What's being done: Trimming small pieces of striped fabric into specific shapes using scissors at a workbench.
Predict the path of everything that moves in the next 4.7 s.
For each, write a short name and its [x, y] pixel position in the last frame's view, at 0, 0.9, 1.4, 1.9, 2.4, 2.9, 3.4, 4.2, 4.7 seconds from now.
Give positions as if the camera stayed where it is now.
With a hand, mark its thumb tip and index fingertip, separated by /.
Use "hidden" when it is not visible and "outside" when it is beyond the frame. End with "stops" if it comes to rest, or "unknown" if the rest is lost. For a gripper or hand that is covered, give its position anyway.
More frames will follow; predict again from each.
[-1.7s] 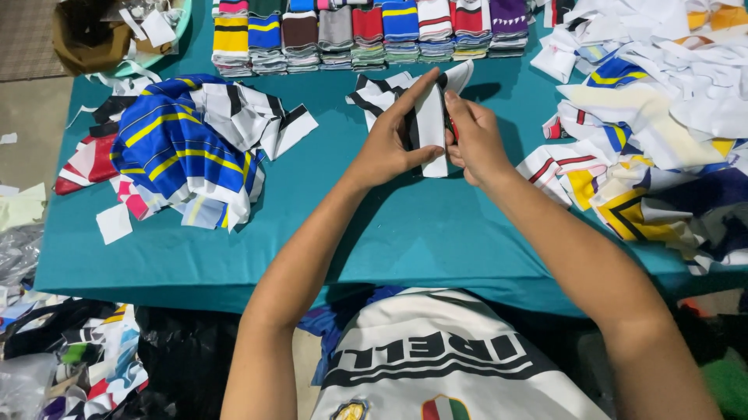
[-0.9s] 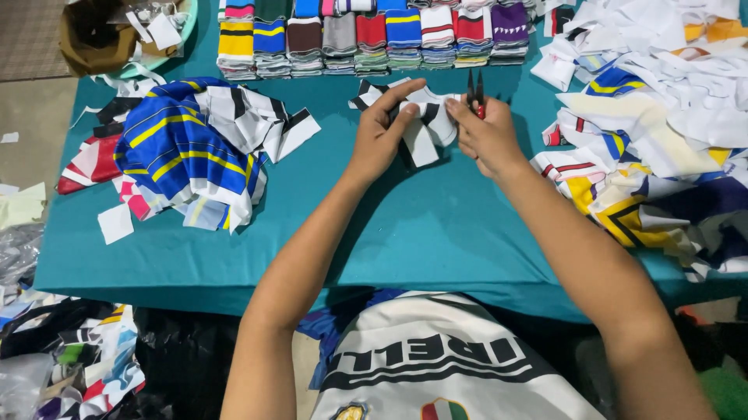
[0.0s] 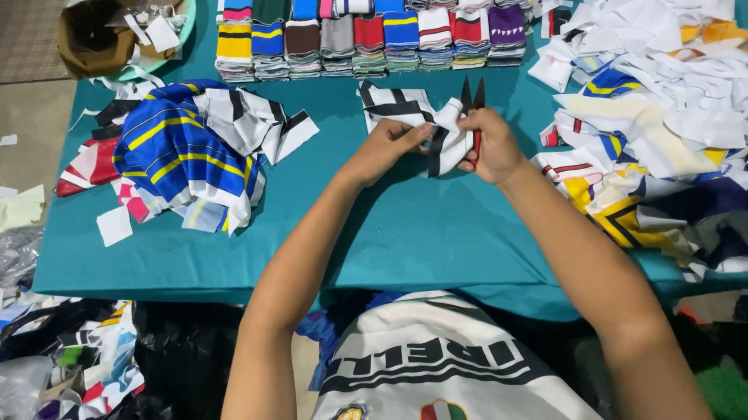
red-handled thread snips: [473, 117] [484, 109] [477, 98] [475, 101] [477, 102] stops
left hand: [431, 126]/[433, 139] [419, 120]/[440, 123] [433, 125]/[422, 129] [423, 111]/[421, 118] [430, 121]/[425, 117] [431, 121]/[425, 117] [435, 127]/[424, 109] [429, 123]/[434, 102] [428, 124]/[434, 102]
right hand: [459, 123]/[462, 134] [473, 116]/[475, 124] [448, 98]/[449, 98] [439, 105]/[445, 102] [441, 109]/[447, 104] [447, 106]/[447, 104] [454, 100]/[456, 97] stops

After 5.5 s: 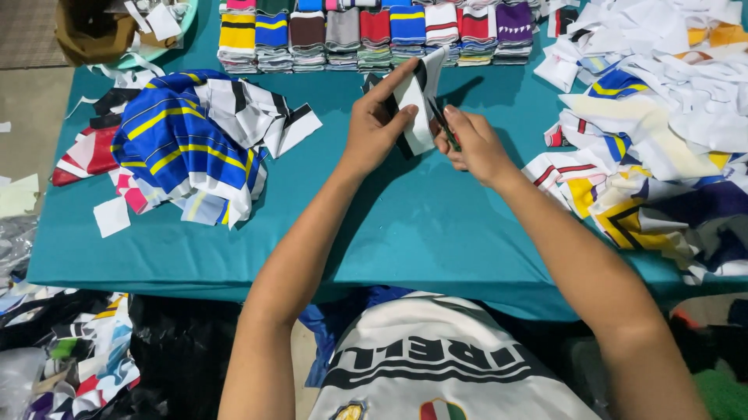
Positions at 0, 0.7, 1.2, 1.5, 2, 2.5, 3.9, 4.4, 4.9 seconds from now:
red-handled thread snips: [444, 124] [449, 127] [450, 126] [451, 124] [452, 124] [454, 124] [454, 119] [471, 102] [474, 99]
white fabric piece with black stripes: [416, 105] [422, 115] [423, 114] [423, 113] [425, 112] [426, 117] [423, 118] [420, 116] [424, 111]
left hand: [415, 103]/[414, 63] [435, 122]/[429, 71] [440, 130]/[433, 72] [439, 127]/[430, 69] [442, 130]/[432, 70] [446, 136]/[438, 73] [437, 127]/[426, 67] [422, 106]/[432, 78] [420, 123]/[431, 71]
right hand: [446, 108]/[441, 140] [443, 107]/[444, 132] [444, 105]/[445, 130] [445, 104]/[443, 126] [448, 102]/[444, 127] [450, 101]/[443, 126] [454, 100]/[446, 126] [443, 107]/[447, 110] [450, 108]/[451, 107]

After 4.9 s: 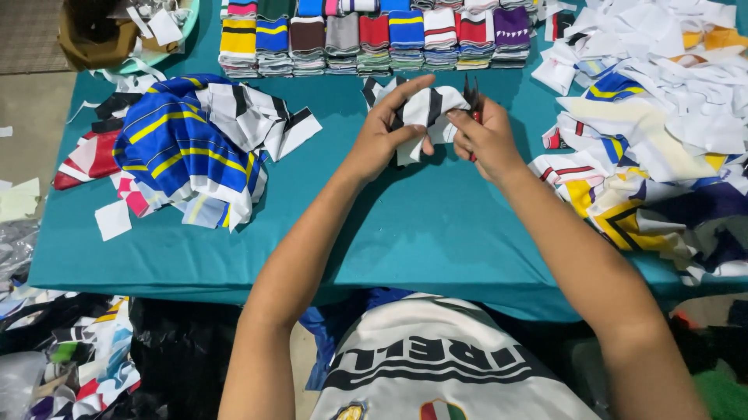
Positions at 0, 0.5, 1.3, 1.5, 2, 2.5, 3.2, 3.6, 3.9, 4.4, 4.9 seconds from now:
red-handled thread snips: [473, 103] [475, 116] [490, 95] [484, 97] [478, 108] [482, 107] [482, 93] [448, 112] [437, 123] [444, 119] [443, 131]
white fabric piece with black stripes: [423, 114] [430, 114] [421, 121] [415, 116] [414, 106] [419, 107] [404, 111] [409, 109] [405, 100] [416, 113] [416, 120]
left hand: [420, 126]/[431, 75] [421, 110]/[417, 74] [433, 120]/[434, 130] [418, 102]/[419, 132] [430, 128]/[423, 89] [410, 102]/[414, 112] [420, 107]/[409, 91] [410, 101]/[393, 80] [412, 101]/[385, 56] [435, 114]/[405, 47] [420, 116]/[424, 85]
right hand: [449, 111]/[450, 110] [449, 126]/[444, 100] [456, 102]/[455, 76] [450, 106]/[455, 77] [436, 120]/[449, 84] [455, 109]/[458, 102] [467, 95]/[462, 73] [451, 100]/[428, 117] [443, 108]/[426, 141] [444, 111]/[443, 136] [438, 114]/[430, 140]

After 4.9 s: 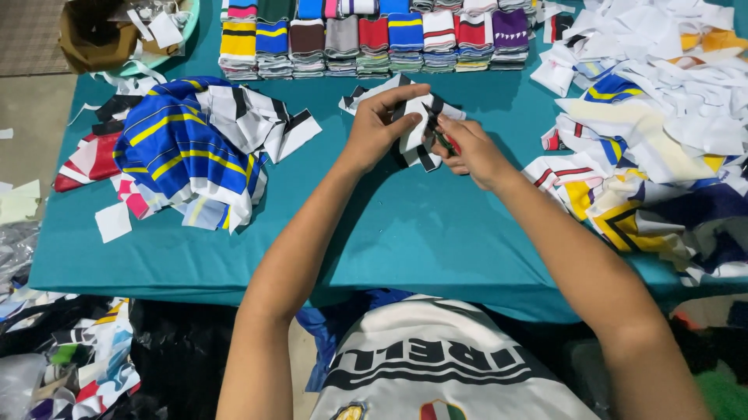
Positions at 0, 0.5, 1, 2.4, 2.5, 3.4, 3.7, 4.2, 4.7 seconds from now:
red-handled thread snips: [443, 133] [450, 127] [449, 126] [455, 124] [455, 124] [458, 121] [461, 121] stops
white fabric piece with black stripes: [416, 121] [417, 115] [420, 110] [423, 114] [423, 114] [427, 111] [428, 112] stops
left hand: [420, 118]/[424, 87] [415, 117]/[422, 71] [426, 117]/[410, 63] [442, 126]/[418, 67] [443, 127]/[419, 69] [446, 131]/[423, 68] [449, 135]/[430, 71] [451, 139]/[436, 74] [453, 141]/[439, 75]
right hand: [437, 116]/[430, 141] [449, 112]/[446, 147] [448, 110]/[442, 134] [453, 105]/[455, 131] [454, 105]/[455, 130] [458, 101]/[457, 126] [459, 100]/[457, 127] [465, 99]/[462, 125] [467, 97]/[461, 122]

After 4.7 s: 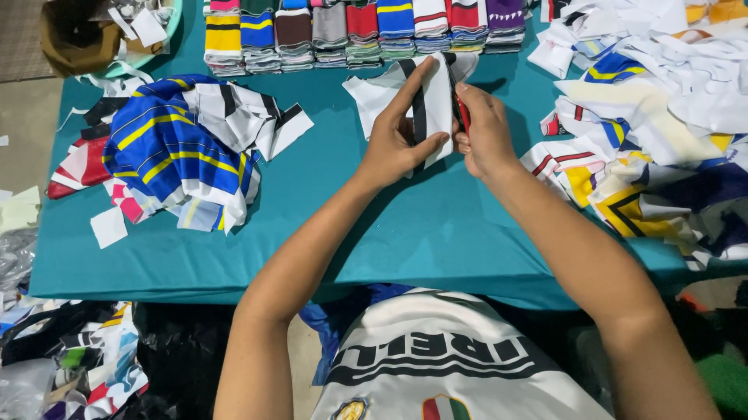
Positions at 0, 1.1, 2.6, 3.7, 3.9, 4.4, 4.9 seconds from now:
red-handled thread snips: [460, 107] [478, 80] [460, 100] [473, 89] [473, 87] [469, 77] [447, 109]
white fabric piece with black stripes: [424, 103] [422, 106] [418, 123] [419, 123] [419, 125] [420, 116] [410, 114]
left hand: [447, 131]/[429, 63] [441, 123]/[428, 65] [423, 105]/[417, 105] [416, 103]/[392, 82] [416, 106]/[379, 48] [414, 104]/[410, 67] [404, 109]/[393, 62]
right hand: [460, 84]/[455, 110] [457, 80]/[458, 93] [436, 108]/[443, 111] [446, 99]/[450, 98] [446, 97]/[447, 94] [465, 79]/[450, 85] [456, 93]/[429, 111]

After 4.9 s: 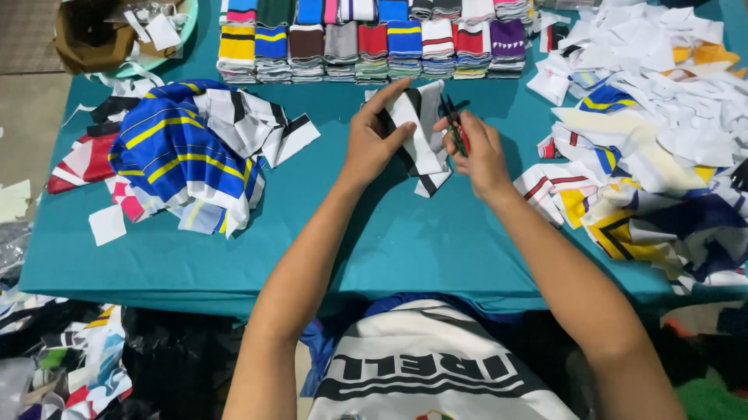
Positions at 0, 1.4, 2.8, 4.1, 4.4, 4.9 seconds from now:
red-handled thread snips: [455, 126] [445, 137] [448, 136] [474, 110] [459, 125] [468, 126]
left hand: [414, 123]/[407, 78] [435, 136]/[427, 80] [444, 151]/[435, 78] [424, 109]/[427, 87] [395, 97]/[398, 71] [377, 88]/[375, 61]
right hand: [465, 112]/[438, 127] [445, 122]/[444, 146] [451, 118]/[450, 148] [443, 124]/[458, 125] [430, 147]/[434, 143] [445, 149]/[431, 122]

